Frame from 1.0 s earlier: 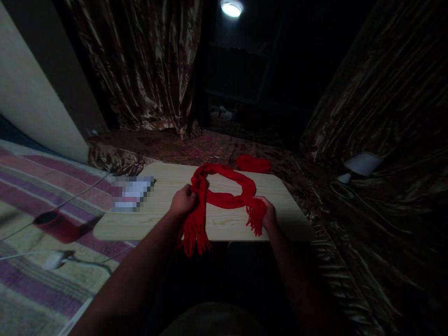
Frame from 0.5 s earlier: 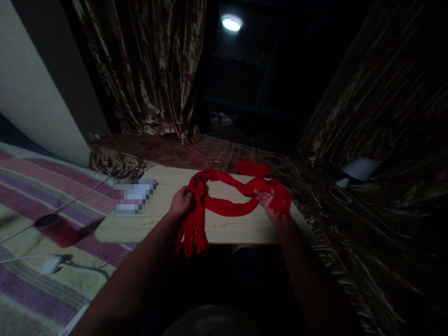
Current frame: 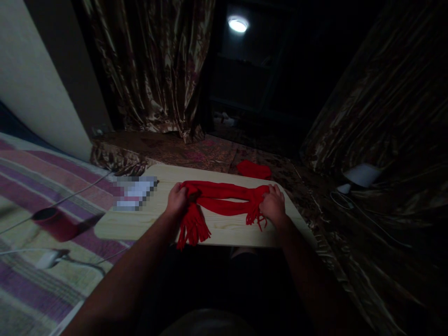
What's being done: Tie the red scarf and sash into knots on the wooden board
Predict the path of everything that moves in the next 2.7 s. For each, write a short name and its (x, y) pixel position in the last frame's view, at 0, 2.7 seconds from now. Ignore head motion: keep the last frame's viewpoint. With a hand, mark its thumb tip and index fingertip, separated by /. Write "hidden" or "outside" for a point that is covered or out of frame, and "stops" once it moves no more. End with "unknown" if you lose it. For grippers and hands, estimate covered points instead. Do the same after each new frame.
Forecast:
red fringed scarf: (224, 190) (239, 181)
left hand: (188, 189)/(189, 188) (197, 192)/(195, 187)
right hand: (261, 203)/(260, 201) (236, 213)/(233, 199)

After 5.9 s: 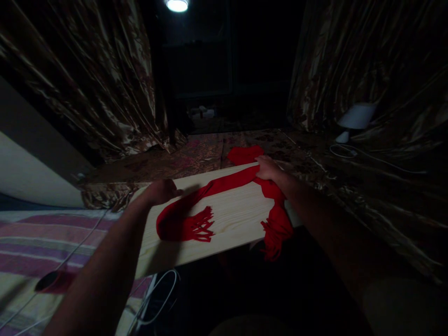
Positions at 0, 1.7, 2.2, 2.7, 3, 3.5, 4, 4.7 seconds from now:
red fringed scarf: (234, 179) hidden (225, 174) (229, 175) (227, 183) (219, 186) (220, 196) (219, 196)

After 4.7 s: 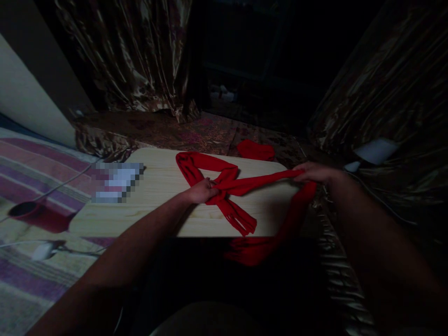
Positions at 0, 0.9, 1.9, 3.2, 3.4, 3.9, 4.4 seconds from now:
red fringed scarf: (225, 183) (229, 179) (241, 171) (225, 171) (225, 167) (221, 191) (217, 188)
left hand: (220, 193)/(220, 197) (227, 199)/(232, 197) (246, 205)/(252, 199) (192, 163)/(186, 159) (210, 170)/(203, 158) (203, 177)/(202, 169) (202, 175)/(202, 167)
right hand: (297, 180)/(293, 177) (256, 147)/(256, 143) (267, 154)/(264, 159) (230, 191)/(231, 179) (231, 185)/(235, 175) (235, 172)/(240, 166) (267, 177)/(264, 178)

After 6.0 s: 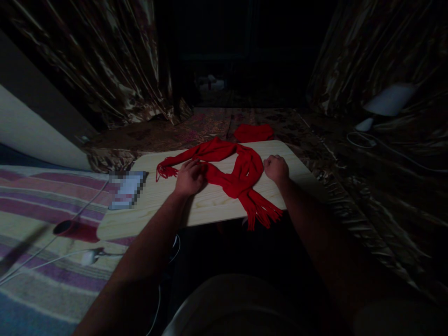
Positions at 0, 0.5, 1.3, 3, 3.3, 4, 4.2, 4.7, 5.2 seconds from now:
red fringed scarf: (227, 181) (230, 181) (209, 186) (237, 154) (247, 155) (243, 182) (241, 182) (235, 186) (236, 174)
left hand: (202, 175)/(204, 166) (213, 182)/(213, 172) (203, 173)/(200, 164) (167, 159)/(171, 156) (175, 161)/(170, 160) (176, 172)/(171, 174) (175, 181)/(176, 180) (166, 196)/(170, 195) (157, 217)/(158, 213)
right hand: (268, 160)/(268, 162) (257, 158)/(262, 162) (213, 178)/(212, 180) (256, 147)/(248, 142) (267, 141)/(267, 138) (273, 166)/(269, 166) (249, 169)/(249, 167) (244, 179)/(243, 177) (249, 170)/(247, 168)

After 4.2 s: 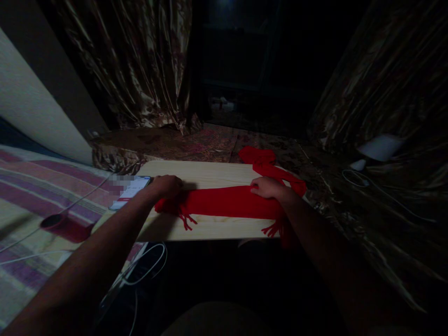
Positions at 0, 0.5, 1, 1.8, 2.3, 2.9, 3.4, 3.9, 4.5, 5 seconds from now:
red fringed scarf: (242, 202) (237, 204) (239, 193) (239, 203) (232, 202) (238, 168) (234, 208) (233, 206) stops
left hand: (180, 190)/(180, 190) (175, 206)/(176, 205) (164, 226)/(163, 222) (159, 213)/(160, 208) (136, 195)/(134, 198) (127, 166)/(123, 164) (135, 234)/(147, 226) (127, 233)/(139, 220) unknown
right hand: (252, 190)/(251, 188) (246, 199)/(246, 197) (251, 190)/(250, 188) (258, 197)/(256, 190) (263, 195)/(259, 189) (262, 172)/(269, 171) (273, 213)/(266, 210) (270, 214)/(269, 211) (257, 195)/(261, 195) (254, 200)/(254, 198)

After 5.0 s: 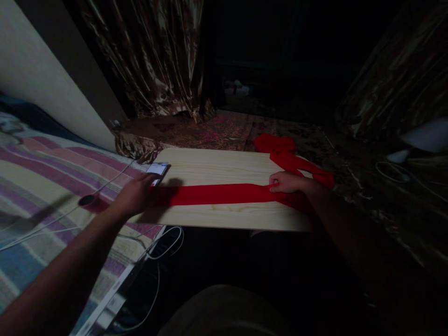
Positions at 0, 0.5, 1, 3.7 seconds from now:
red fringed scarf: (249, 193) (257, 192) (259, 183) (261, 188)
left hand: (165, 189)/(161, 178) (218, 207)/(218, 190) (218, 202)/(218, 189) (216, 203)/(217, 193)
right hand: (271, 191)/(272, 189) (290, 196)/(277, 179) (313, 173)/(304, 167) (332, 172)/(335, 166)

